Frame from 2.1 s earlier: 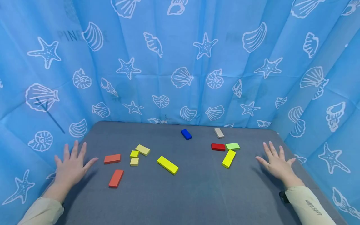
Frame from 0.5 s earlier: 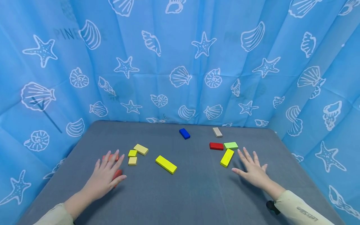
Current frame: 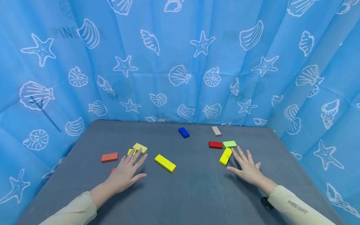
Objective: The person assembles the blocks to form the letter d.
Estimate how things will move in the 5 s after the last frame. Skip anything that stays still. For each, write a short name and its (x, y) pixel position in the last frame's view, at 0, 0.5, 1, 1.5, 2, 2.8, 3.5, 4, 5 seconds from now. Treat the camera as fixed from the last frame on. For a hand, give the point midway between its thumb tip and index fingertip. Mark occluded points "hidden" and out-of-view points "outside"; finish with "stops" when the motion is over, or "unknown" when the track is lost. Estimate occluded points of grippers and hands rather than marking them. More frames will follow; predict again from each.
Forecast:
long yellow block: (226, 156) (226, 156) (226, 156) (226, 156) (225, 156) (213, 166) (201, 183) (195, 196) (193, 198)
left hand: (150, 165) (162, 165) (169, 165) stops
right hand: (233, 159) (230, 158) (228, 158) (227, 158) (225, 160) (214, 170) (203, 188) (197, 202) (199, 206)

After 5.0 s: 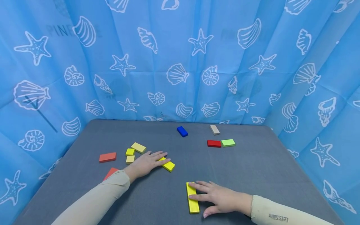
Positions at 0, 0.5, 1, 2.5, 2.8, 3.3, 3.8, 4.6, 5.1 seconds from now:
long yellow block: (165, 163) (165, 163) (166, 164) (186, 167) (188, 169) stops

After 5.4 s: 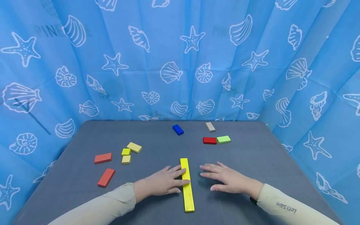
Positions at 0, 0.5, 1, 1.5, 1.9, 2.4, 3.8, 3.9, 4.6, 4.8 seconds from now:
dark red block: (210, 141) (210, 141) (210, 141) (210, 141) (209, 141) (206, 134) (185, 146) (184, 147) (183, 151) (183, 151)
right hand: (208, 182) (218, 151) (218, 141) (217, 141) (216, 141) (213, 135) (189, 144) (188, 144) (187, 150) (186, 150)

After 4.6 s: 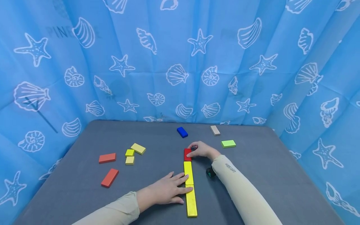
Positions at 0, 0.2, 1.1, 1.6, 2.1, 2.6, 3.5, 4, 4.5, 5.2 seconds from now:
light green block: (228, 144) (228, 144) (228, 144) (228, 144) (228, 144) (228, 144) (229, 141) (217, 138) (199, 140) (187, 141)
right hand: (191, 153) (191, 153) (191, 149) (217, 144) (236, 142) (235, 142) (236, 139) (224, 134) (206, 136) (192, 139)

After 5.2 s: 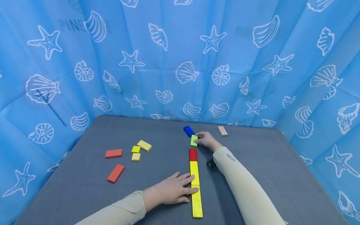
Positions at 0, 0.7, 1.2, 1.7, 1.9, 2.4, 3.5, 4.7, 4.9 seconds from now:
right hand: (199, 138) (196, 140) (196, 141) (196, 141) (196, 141) (201, 145) (202, 190) unknown

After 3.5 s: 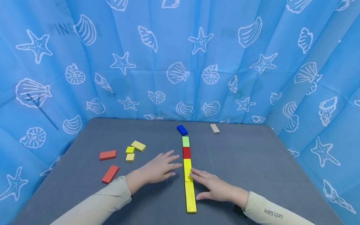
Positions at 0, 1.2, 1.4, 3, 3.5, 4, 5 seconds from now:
beige block: (215, 128) (215, 128) (214, 130) (201, 138) (187, 146) (174, 155) (177, 157)
left hand: (182, 171) (221, 138) (219, 140) (203, 141) unknown

